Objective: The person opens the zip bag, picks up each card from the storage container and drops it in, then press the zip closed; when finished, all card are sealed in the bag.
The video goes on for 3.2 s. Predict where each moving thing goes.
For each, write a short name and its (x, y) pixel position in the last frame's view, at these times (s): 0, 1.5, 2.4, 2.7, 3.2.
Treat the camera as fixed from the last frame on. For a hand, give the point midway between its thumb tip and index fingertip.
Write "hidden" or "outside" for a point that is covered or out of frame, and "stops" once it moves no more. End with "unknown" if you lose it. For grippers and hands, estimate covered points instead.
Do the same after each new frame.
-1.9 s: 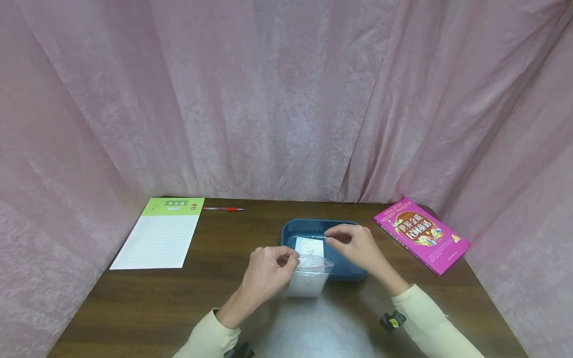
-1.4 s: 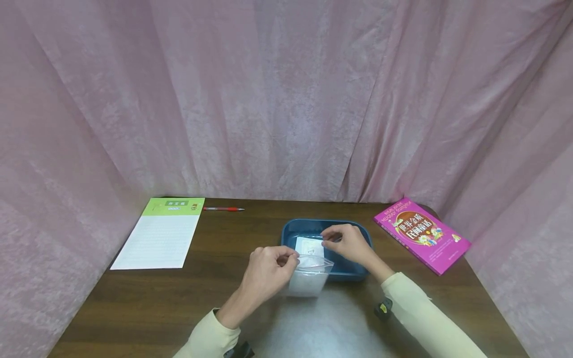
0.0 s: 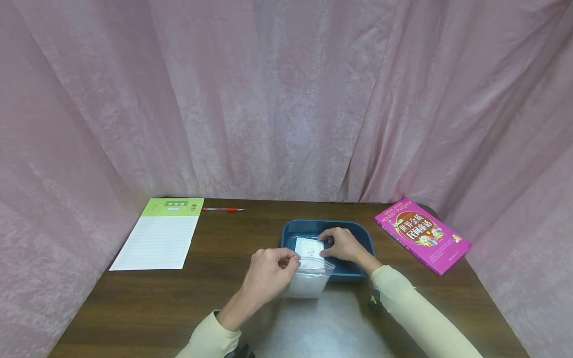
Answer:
right hand: (316, 246) (316, 246) (321, 237) (321, 237) (324, 233)

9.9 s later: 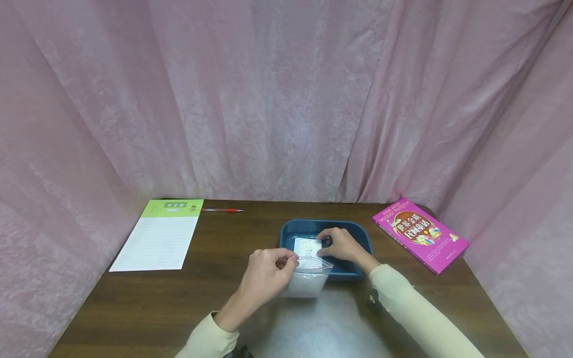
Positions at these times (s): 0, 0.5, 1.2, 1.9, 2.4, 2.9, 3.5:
white character card: (308, 249) (308, 249) (310, 249) (310, 249) (313, 244) (313, 241) (318, 232)
right hand: (314, 245) (313, 247) (315, 241) (318, 237) (320, 230) (322, 226) (331, 219)

